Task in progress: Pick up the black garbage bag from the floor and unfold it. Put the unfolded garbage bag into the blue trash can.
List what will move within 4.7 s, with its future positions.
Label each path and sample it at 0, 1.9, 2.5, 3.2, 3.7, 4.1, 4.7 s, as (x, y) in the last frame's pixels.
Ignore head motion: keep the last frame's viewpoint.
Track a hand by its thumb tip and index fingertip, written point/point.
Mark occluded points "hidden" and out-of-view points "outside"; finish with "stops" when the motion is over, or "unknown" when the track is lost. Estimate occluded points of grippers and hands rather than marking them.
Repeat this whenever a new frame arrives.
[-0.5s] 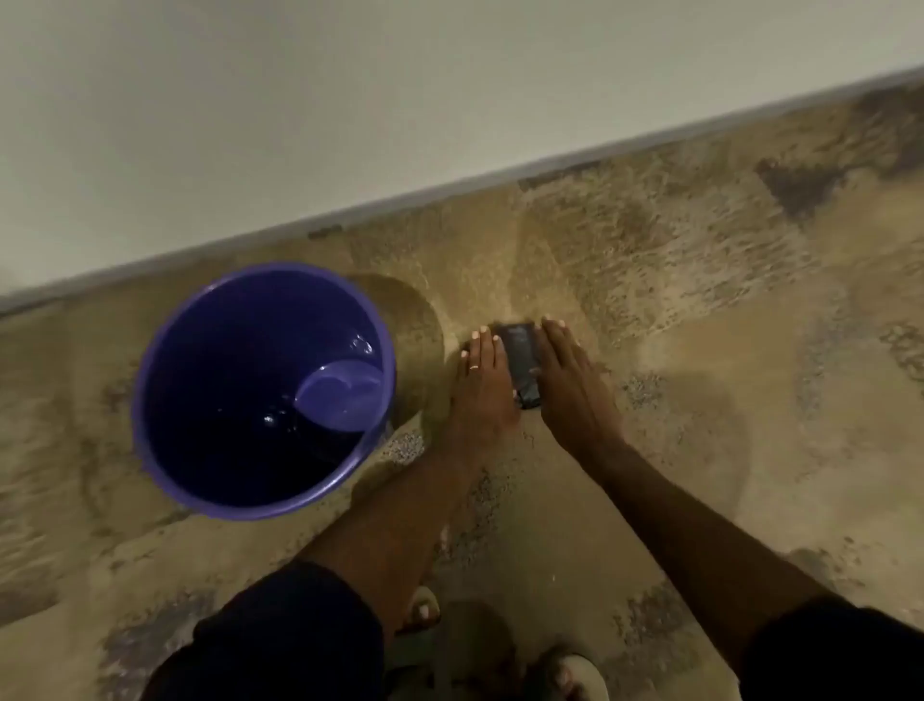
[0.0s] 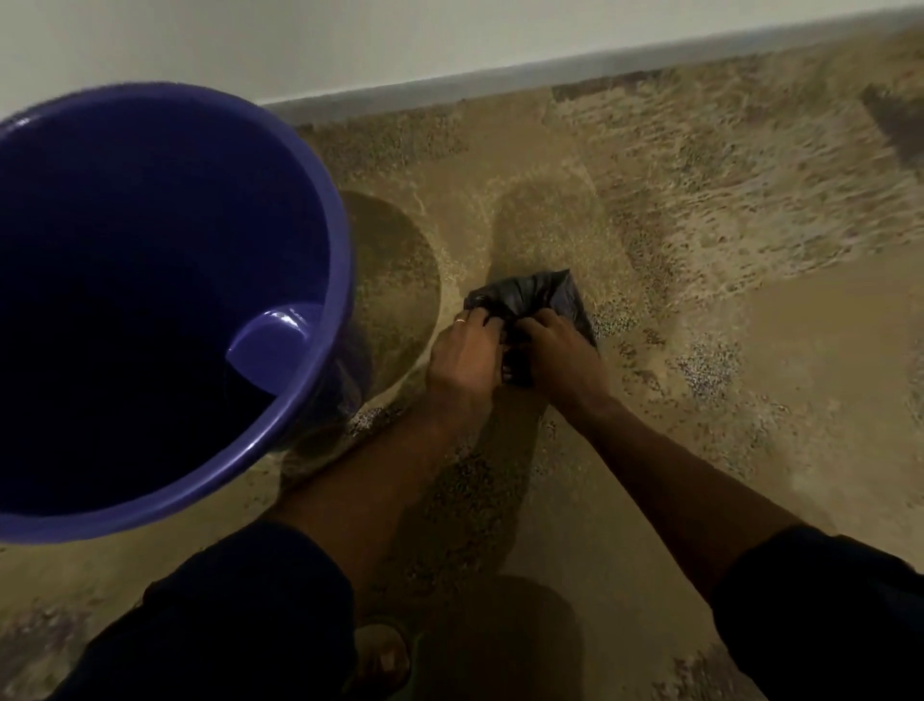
black garbage bag: (528, 318) hidden hidden outside (133, 373) (148, 313) (175, 309)
blue plastic trash can: (166, 318) (166, 318) (166, 318) (166, 318) (166, 318) (166, 318) (144, 324)

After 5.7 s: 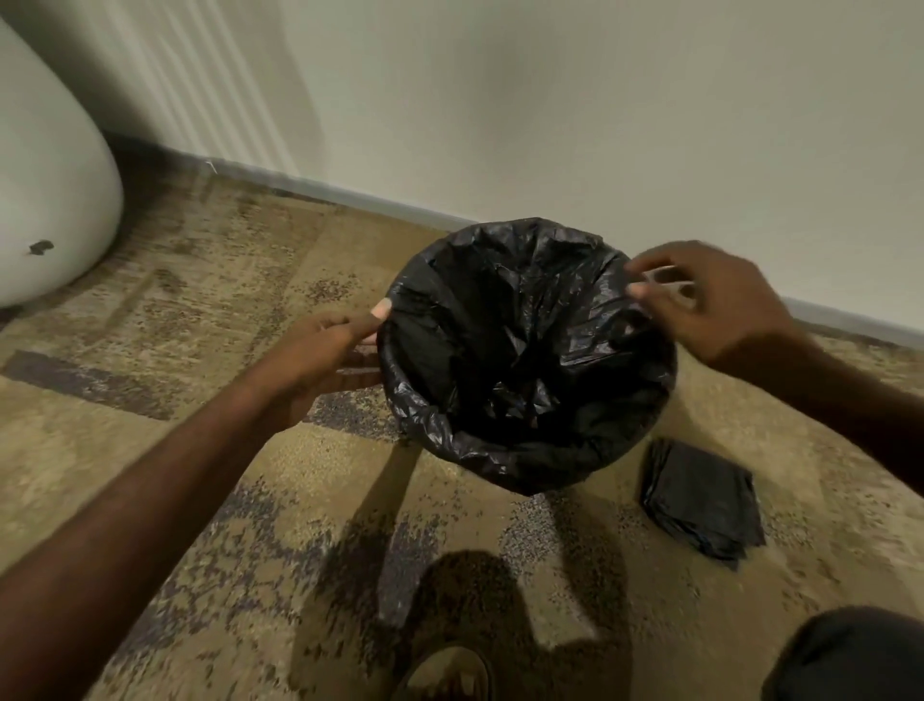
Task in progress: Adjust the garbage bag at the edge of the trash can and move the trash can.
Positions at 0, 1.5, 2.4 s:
black garbage bag: (527, 354) (51, 4) (159, 170)
blue plastic trash can: (527, 361) outside (84, 132)
left hand: (390, 312)/(399, 333) outside (50, 164)/(60, 146)
right hand: (631, 282)/(625, 270) outside (241, 166)/(237, 164)

